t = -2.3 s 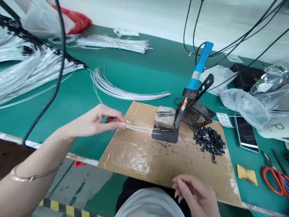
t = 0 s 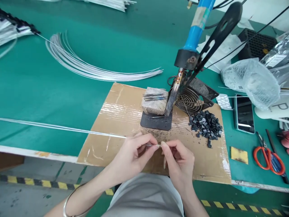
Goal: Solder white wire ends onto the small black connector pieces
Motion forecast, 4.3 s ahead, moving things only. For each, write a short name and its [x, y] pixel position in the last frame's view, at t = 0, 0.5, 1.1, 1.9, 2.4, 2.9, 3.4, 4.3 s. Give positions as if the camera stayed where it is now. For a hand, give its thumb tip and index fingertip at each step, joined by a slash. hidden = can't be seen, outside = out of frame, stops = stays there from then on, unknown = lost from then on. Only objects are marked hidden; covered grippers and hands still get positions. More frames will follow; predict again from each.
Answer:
pair of thin white wires: [81, 131] [90, 132] [92, 133] [91, 135] [92, 136] [90, 139] [89, 141] [89, 138]
right hand: [163, 145]/[161, 153] [165, 147]/[160, 145] [165, 147]/[161, 147] [165, 146]/[160, 150] [165, 144]/[161, 149] [165, 145]/[161, 149] [165, 147]/[161, 144] [164, 148]/[162, 152]

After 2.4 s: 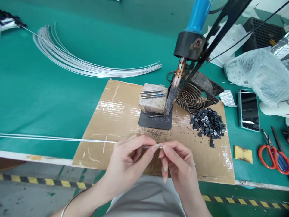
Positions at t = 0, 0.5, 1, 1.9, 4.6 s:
pair of thin white wires: [81, 140] [79, 144] [78, 146] [78, 142] [71, 158]
left hand: [155, 146]/[157, 153] [155, 145]/[157, 152] [153, 144]/[156, 150] [153, 147]/[154, 154] [166, 166]/[167, 166]
right hand: [165, 146]/[161, 151] [165, 148]/[161, 152] [165, 148]/[160, 145] [163, 150]/[161, 154] unknown

